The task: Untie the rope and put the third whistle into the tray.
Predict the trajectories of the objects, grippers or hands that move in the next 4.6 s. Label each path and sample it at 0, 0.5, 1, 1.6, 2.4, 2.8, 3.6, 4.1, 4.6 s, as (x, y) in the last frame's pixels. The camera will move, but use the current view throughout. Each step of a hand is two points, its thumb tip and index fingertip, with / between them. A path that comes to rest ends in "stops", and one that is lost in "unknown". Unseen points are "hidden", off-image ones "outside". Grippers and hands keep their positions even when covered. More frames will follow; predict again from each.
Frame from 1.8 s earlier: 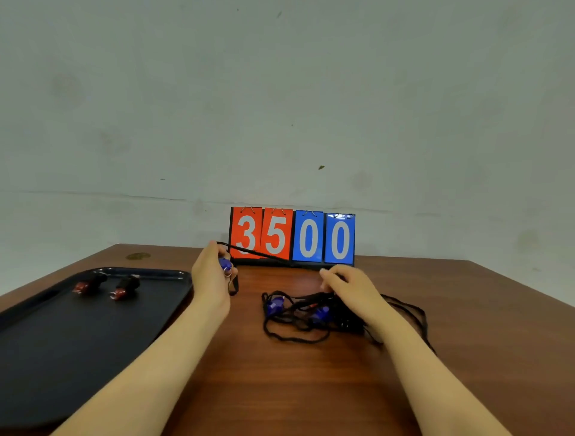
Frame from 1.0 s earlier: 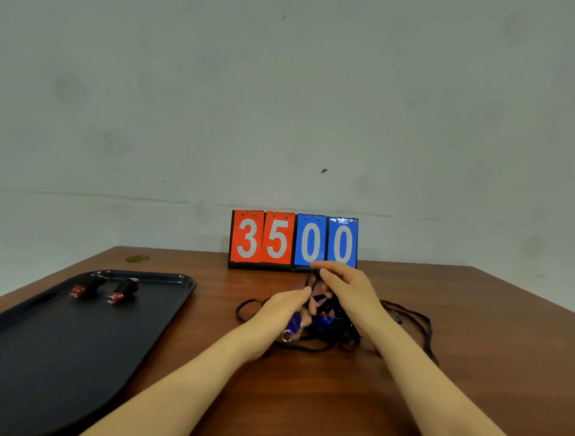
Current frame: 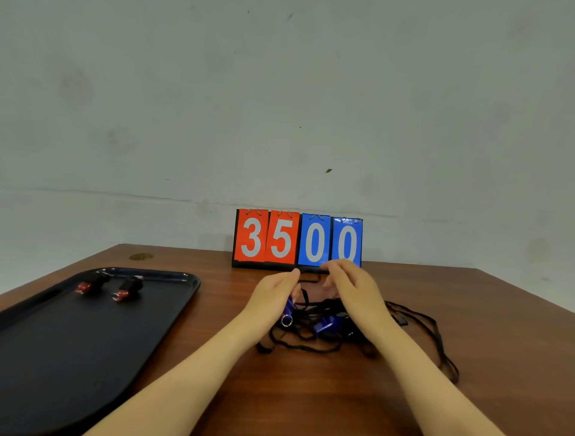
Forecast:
blue whistle with black lanyard: (287, 312) (269, 284) (283, 260) (268, 295) (263, 264) (269, 283) (293, 299) (324, 281) (284, 272)
left hand: (298, 269)/(294, 295) (270, 268)/(281, 271) (278, 256)/(284, 245) (271, 295)/(275, 282) (259, 263)/(254, 253) (268, 278)/(269, 268) (295, 297)/(305, 292) (316, 280)/(323, 270) (281, 267)/(284, 262)
right hand: (327, 264)/(318, 267) (358, 266)/(347, 276) (274, 295)/(274, 287) (364, 263)/(358, 269) (306, 294)/(303, 303) (327, 265)/(318, 273) (349, 263)/(339, 268) (329, 281)/(321, 286) (292, 300)/(287, 305)

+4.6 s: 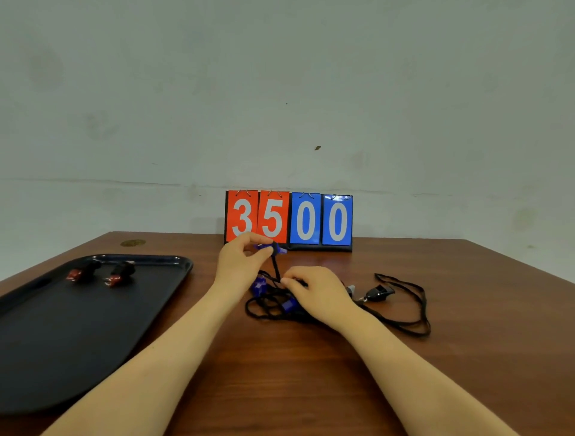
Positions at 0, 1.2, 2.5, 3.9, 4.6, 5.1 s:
blue whistle with black lanyard: (273, 249) (304, 265) (307, 275) (306, 260) (286, 253) (294, 272)
left hand: (270, 245)/(272, 239) (297, 258)/(305, 245) (301, 264)/(312, 255) (295, 253)/(305, 245) (275, 243)/(281, 235) (288, 260)/(296, 253)
right hand: (282, 275)/(278, 281) (311, 248)/(305, 254) (322, 242)/(316, 258) (310, 243)/(305, 251) (288, 261)/(285, 264) (304, 255)/(298, 262)

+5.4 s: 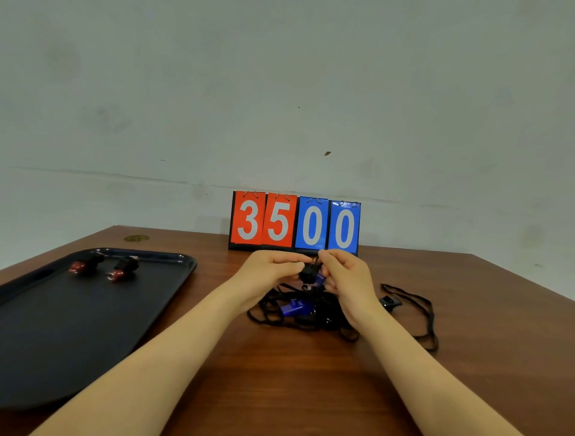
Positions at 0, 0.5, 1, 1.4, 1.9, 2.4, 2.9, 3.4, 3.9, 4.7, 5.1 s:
blue whistle with black lanyard: (311, 273) (310, 260) (305, 261) (296, 258) (290, 260) (303, 267) (302, 268) (291, 262) (298, 267) (287, 255) (290, 263)
left hand: (302, 263)/(313, 256) (300, 254)/(309, 246) (303, 255)/(310, 254) (295, 246)/(304, 252) (290, 245)/(298, 254) (299, 254)/(305, 261) (295, 250)/(301, 262) (294, 248)/(302, 258) (312, 254)/(318, 260) (287, 238)/(299, 249) (292, 243)/(305, 254)
right hand: (321, 252)/(314, 262) (320, 255)/(310, 258) (313, 256)/(308, 269) (305, 257)/(301, 267) (303, 260)/(298, 255) (310, 256)/(306, 253) (308, 258)/(303, 259) (303, 262)/(298, 260) (313, 255)/(311, 257) (304, 260)/(305, 259) (313, 251)/(304, 250)

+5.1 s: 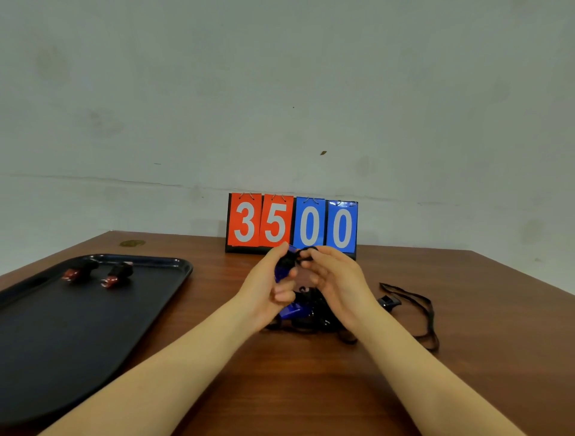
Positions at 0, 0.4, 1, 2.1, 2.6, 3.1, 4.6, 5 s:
blue whistle with black lanyard: (287, 264) (269, 258) (296, 274) (290, 265) (288, 272) (287, 266) (284, 262) (295, 273)
left hand: (288, 244)/(301, 255) (268, 246)/(280, 253) (293, 254)/(298, 268) (291, 252)/(301, 265) (293, 257)/(297, 276) (291, 250)/(299, 257) (289, 254)/(301, 256) (299, 260)/(302, 270)
right hand: (309, 252)/(300, 251) (293, 265)/(290, 263) (300, 260)/(295, 259) (298, 264)/(291, 261) (306, 266)/(304, 265) (300, 264)/(292, 267) (298, 265)/(296, 266) (305, 264)/(301, 260)

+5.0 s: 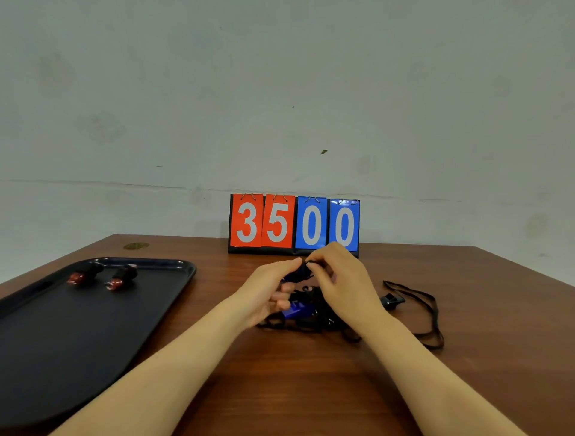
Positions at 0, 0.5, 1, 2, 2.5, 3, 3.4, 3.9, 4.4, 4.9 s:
blue whistle with black lanyard: (297, 272) (297, 276) (297, 269) (294, 272) (294, 274) (295, 270) (294, 267) (302, 264) (260, 280) (155, 294)
left hand: (301, 260)/(305, 270) (291, 262)/(293, 273) (301, 255)/(306, 263) (292, 257)/(301, 268) (296, 260)/(308, 263) (295, 257)/(311, 260) (291, 250)/(304, 248) (293, 247)/(310, 260) (216, 236)/(228, 231) outside
right hand: (307, 263)/(304, 260) (303, 265)/(294, 266) (306, 262)/(296, 258) (306, 266)/(298, 266) (306, 267)/(296, 268) (308, 264)/(299, 258) (303, 257)/(300, 251) (303, 257)/(307, 247) (261, 262)/(258, 265) (151, 281)/(165, 273)

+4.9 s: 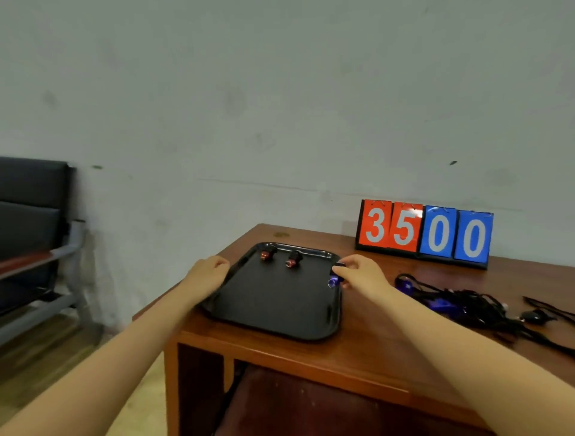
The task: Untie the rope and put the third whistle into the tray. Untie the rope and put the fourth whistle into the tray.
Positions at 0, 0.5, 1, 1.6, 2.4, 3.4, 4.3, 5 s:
blue whistle with black lanyard: (336, 276) (313, 263) stops
blue whistle with black lanyard: (443, 306) (443, 306) (443, 306) (443, 306) (447, 302) (425, 253) (431, 237) (423, 234)
left hand: (225, 265)/(234, 269) (220, 276)/(226, 275) (220, 276)/(225, 273) (281, 266)/(283, 265) (447, 304)/(437, 294) (414, 249)/(422, 253) (423, 235)/(433, 235) (415, 233)/(428, 234)
right hand: (334, 267)/(337, 262) (312, 255)/(318, 253) (321, 254)/(322, 250) (368, 298)/(357, 288) (463, 289)/(450, 286) (455, 271)/(456, 277) (448, 274)/(443, 261) (437, 277)/(443, 291)

